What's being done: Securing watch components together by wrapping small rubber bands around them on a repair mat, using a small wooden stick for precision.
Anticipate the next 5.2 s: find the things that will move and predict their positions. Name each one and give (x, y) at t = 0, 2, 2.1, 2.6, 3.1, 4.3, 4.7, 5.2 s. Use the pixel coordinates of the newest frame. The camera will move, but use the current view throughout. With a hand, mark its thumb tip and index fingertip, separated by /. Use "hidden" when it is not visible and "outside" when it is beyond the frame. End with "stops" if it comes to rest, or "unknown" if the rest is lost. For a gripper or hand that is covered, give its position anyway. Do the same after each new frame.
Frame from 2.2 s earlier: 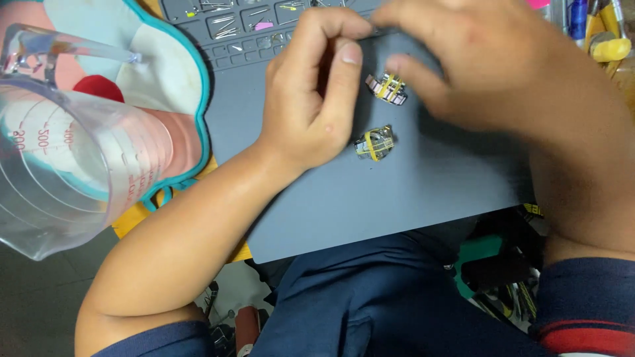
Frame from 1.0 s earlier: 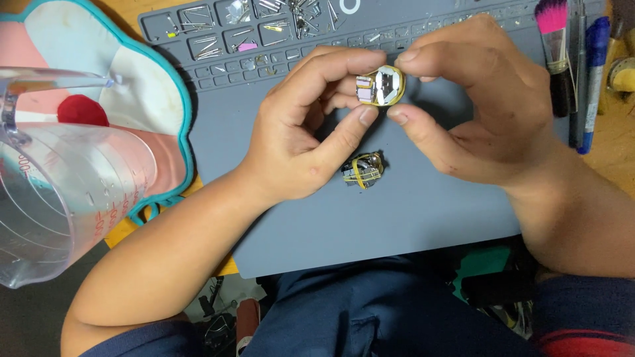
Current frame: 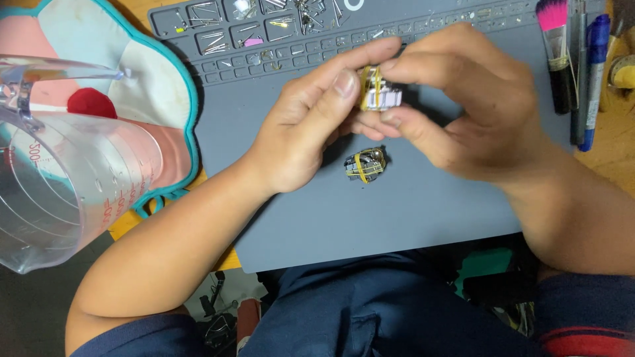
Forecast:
silver and lilac metal watch bundle: (380, 90) (388, 82) (387, 83) (387, 88) (393, 92) (383, 94) (379, 91) (392, 122)
yellow rubber band: hidden hidden hidden (393, 88) (400, 94) (406, 84) (408, 89) (423, 96)
left hand: (353, 86)/(388, 44) (382, 113)/(382, 49) (384, 113)/(383, 52) (383, 114)/(387, 65) (381, 116)/(390, 71) (387, 119)/(390, 59) (363, 98)/(390, 69) (383, 134)/(410, 108)
right hand: (390, 99)/(394, 72) (486, 44)/(501, 35) (440, 66)/(457, 62) (409, 83)/(415, 91) (417, 86)/(416, 96) (425, 85)/(429, 86) (439, 94)/(442, 107) (452, 74)/(458, 80)

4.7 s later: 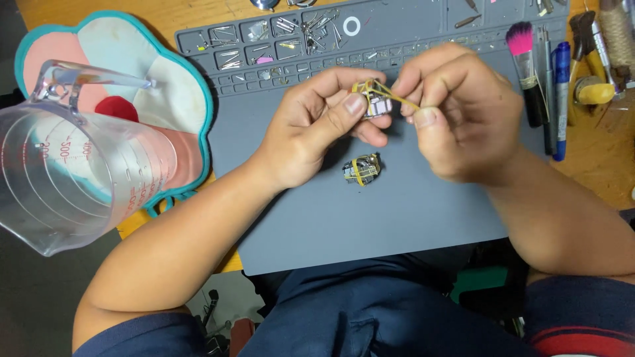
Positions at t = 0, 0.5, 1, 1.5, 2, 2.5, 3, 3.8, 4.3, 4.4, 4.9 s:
silver and lilac metal watch bundle: (373, 100) (385, 128) (362, 87) (358, 82) (353, 104) (363, 97) (360, 83) (365, 101) (369, 97) (368, 98) (374, 100)
yellow rubber band: (397, 97) (410, 104) (387, 109) (389, 91) (416, 46) (432, 52) hidden hidden hidden hidden hidden
left hand: (360, 103)/(382, 82) (377, 134)/(400, 115) (364, 106)/(367, 74) (350, 93)/(358, 66) (344, 101)/(367, 90) (371, 118)/(380, 82) (367, 108)/(375, 66) (373, 113)/(369, 70) (370, 111)/(371, 71) (369, 109)/(371, 73) (370, 111)/(372, 78)
right hand: (422, 100)/(425, 112) (433, 85)/(438, 90) (397, 121)/(404, 99) (407, 104)/(403, 105) (442, 43)/(445, 20) (460, 24)/(447, 29) (403, 15)/(439, 31) (384, 111)/(392, 95) (388, 97)/(398, 92) (392, 94)/(396, 90) (393, 89)/(393, 98)

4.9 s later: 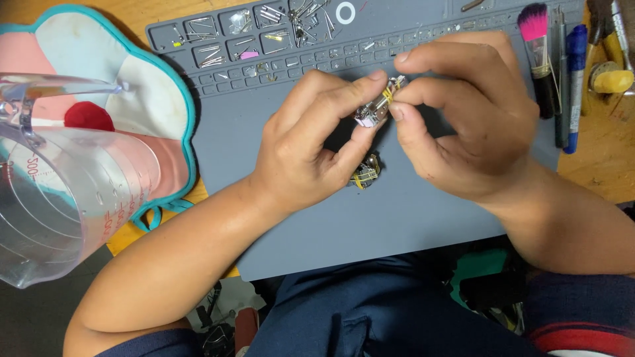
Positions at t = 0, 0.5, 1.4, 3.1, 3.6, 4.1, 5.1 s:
silver and lilac metal watch bundle: (379, 103) (381, 108) (368, 96) (344, 83) (333, 55) (326, 57) (365, 89)
yellow rubber band: (390, 96) (406, 97) (402, 93) hidden hidden hidden hidden
yellow rubber band: hidden hidden hidden (343, 77) (340, 52) (330, 57) (371, 85)
left hand: (374, 115)/(377, 80) (376, 123)/(385, 84) (368, 120)/(363, 71) (319, 71)/(341, 93) (315, 69)/(335, 44) (314, 73)/(328, 35) (363, 113)/(357, 69)
right hand: (402, 92)/(401, 100) (426, 91)/(425, 97) (439, 78)/(434, 89) outside (345, 80)/(333, 37) unknown

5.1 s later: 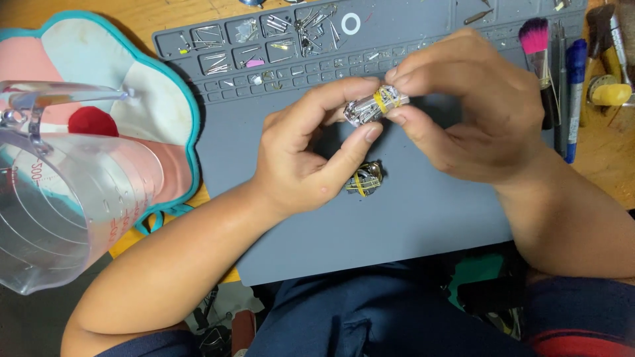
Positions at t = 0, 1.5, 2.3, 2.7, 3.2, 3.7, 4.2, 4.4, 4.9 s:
silver and lilac metal watch bundle: (376, 105) (386, 125) (389, 121) (381, 119) (379, 117) (376, 135) (381, 110) stops
yellow rubber band: (382, 101) (396, 119) (397, 117) (400, 113) (400, 112) (396, 124) (403, 107) (400, 107) (387, 106)
left hand: (373, 128)/(368, 86) (394, 152)/(381, 108) (389, 152)/(385, 106) (374, 140)/(381, 103) (368, 132)/(375, 99) (368, 140)/(387, 119) (359, 111)/(387, 106) (363, 113)/(388, 100) (375, 124)/(390, 106)
right hand: (395, 101)/(404, 87) (425, 101)/(415, 99) (432, 103)/(441, 111) (431, 89)/(425, 103) (433, 91)/(421, 105) (418, 90)/(406, 106) (433, 84)/(423, 100) (418, 90)/(427, 97) (404, 87)/(429, 81)

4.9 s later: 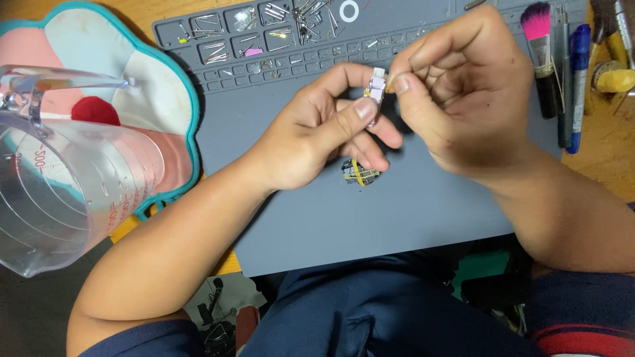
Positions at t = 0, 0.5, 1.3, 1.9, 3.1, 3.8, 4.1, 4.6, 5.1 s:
silver and lilac metal watch bundle: (375, 92) (367, 104) (365, 96) (364, 89) (365, 84) (366, 81) (374, 89) (368, 104) (384, 119)
yellow rubber band: (383, 90) (378, 90) (365, 98) (370, 94) (363, 88) (367, 84) (373, 94) (388, 100) (399, 106)
left hand: (370, 108)/(386, 91) (358, 99)/(390, 86) (361, 109)/(378, 72) (359, 108)/(372, 60) (361, 106)/(381, 57) (366, 112)/(371, 47) (374, 122)/(379, 55) (371, 120)/(380, 69) (374, 132)/(395, 87)
right hand: (400, 71)/(424, 62) (391, 77)/(402, 77) (395, 81)/(381, 92) (384, 86)/(390, 64) (391, 83)/(389, 80) (378, 73)/(385, 86) (389, 85)/(394, 94) (421, 87)/(423, 91) (426, 74)/(436, 82)

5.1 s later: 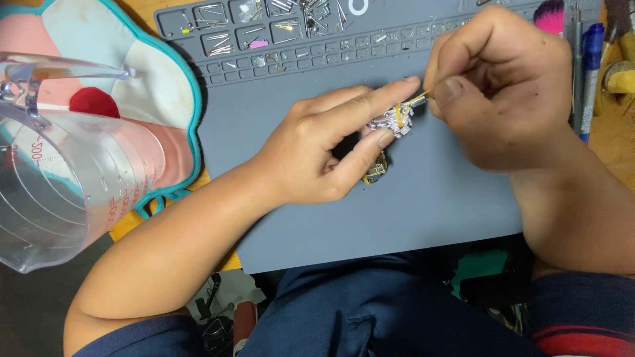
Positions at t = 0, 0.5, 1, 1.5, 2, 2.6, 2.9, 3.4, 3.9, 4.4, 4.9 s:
silver and lilac metal watch bundle: (395, 118) (376, 94) (380, 91) (390, 110) (378, 101) (364, 85) (378, 107) (385, 98) (370, 88) (364, 79) (365, 68)
yellow rubber band: (410, 104) (395, 105) (405, 102) (413, 110) (398, 92) (403, 81) (396, 100) (394, 92) (391, 57) (393, 59) (391, 65)
left hand: (384, 131)/(407, 85) (348, 91)/(380, 101) (362, 81)/(380, 86) (371, 100)/(386, 103) (362, 81)/(366, 113) (349, 62)/(359, 104) (365, 93)/(368, 120) (376, 113)/(372, 88) (350, 64)/(369, 90) (341, 55)/(380, 60) (361, 78)/(384, 47)
right hand: (439, 72)/(449, 80) (409, 107)/(423, 88) (411, 119)/(438, 131) (425, 118)/(445, 130) (426, 86)/(419, 101) (448, 105)/(445, 48) (419, 95)/(412, 95) (421, 89)/(420, 107) (404, 69)/(412, 77) (372, 98)/(398, 98) (367, 98)/(398, 105)

